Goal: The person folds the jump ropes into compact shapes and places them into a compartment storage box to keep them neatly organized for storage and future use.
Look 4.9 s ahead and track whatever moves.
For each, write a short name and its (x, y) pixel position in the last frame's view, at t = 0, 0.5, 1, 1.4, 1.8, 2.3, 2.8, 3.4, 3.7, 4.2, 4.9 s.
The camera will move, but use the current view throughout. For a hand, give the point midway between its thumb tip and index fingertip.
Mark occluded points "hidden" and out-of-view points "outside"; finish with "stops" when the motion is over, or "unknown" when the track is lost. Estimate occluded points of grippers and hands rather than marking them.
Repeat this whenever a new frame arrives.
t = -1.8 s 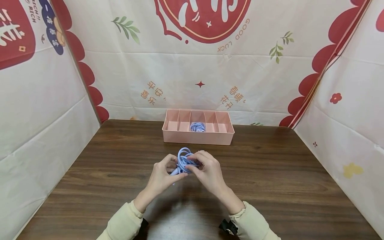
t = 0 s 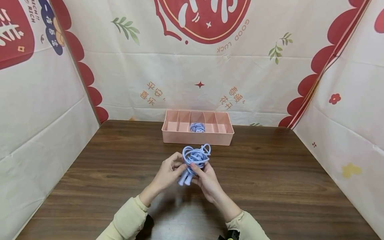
light blue jump rope: (194, 159) (193, 159) (194, 158) (195, 154) (194, 155) (192, 155) (191, 155) (186, 160) (187, 162) (190, 159) (196, 180)
left hand: (193, 164) (189, 162) (187, 160) (193, 161) (196, 158) (197, 159) (194, 160) (192, 159) (193, 162) (193, 163) (197, 184)
right hand: (198, 161) (199, 160) (201, 159) (200, 157) (200, 156) (204, 156) (201, 158) (195, 162) (195, 167) (199, 158) (188, 160)

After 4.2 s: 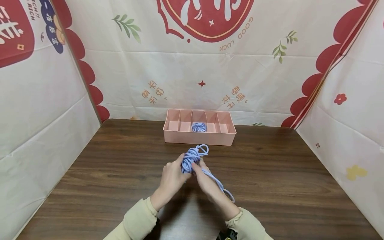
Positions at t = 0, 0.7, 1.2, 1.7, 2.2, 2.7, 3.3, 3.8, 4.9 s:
light blue jump rope: (191, 159) (197, 181) (204, 193) (203, 191) (186, 155) (177, 150) (181, 154) (188, 160) (188, 160)
left hand: (195, 164) (199, 185) (205, 195) (203, 192) (189, 160) (182, 156) (185, 159) (194, 166) (197, 166)
right hand: (201, 159) (190, 161) (196, 156) (198, 157) (207, 154) (203, 168) (195, 180) (195, 159) (194, 152)

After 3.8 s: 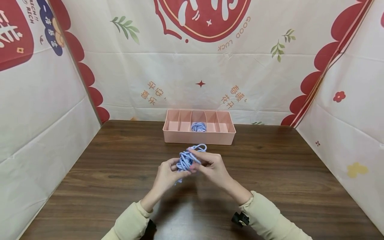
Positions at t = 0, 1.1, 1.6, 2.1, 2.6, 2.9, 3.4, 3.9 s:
right hand: (194, 159) (193, 152) (195, 151) (198, 145) (197, 149) (196, 149) (197, 154) (199, 157)

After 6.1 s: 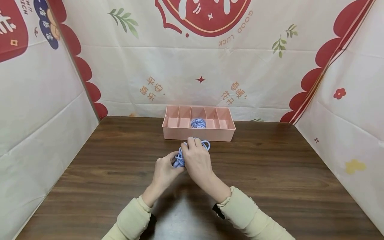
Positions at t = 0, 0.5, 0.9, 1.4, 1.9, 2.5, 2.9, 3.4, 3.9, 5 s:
light blue jump rope: (182, 156) (187, 149) (182, 152) (185, 148) (189, 146) (197, 134) (205, 130) (213, 115) (219, 123) hidden
left hand: (191, 160) (184, 160) (184, 161) (189, 158) (192, 153) (202, 137) (210, 132) (216, 117) (226, 114) unknown
right hand: (191, 146) (179, 164) (177, 174) (183, 167) (193, 168) (214, 169) (230, 174) unknown

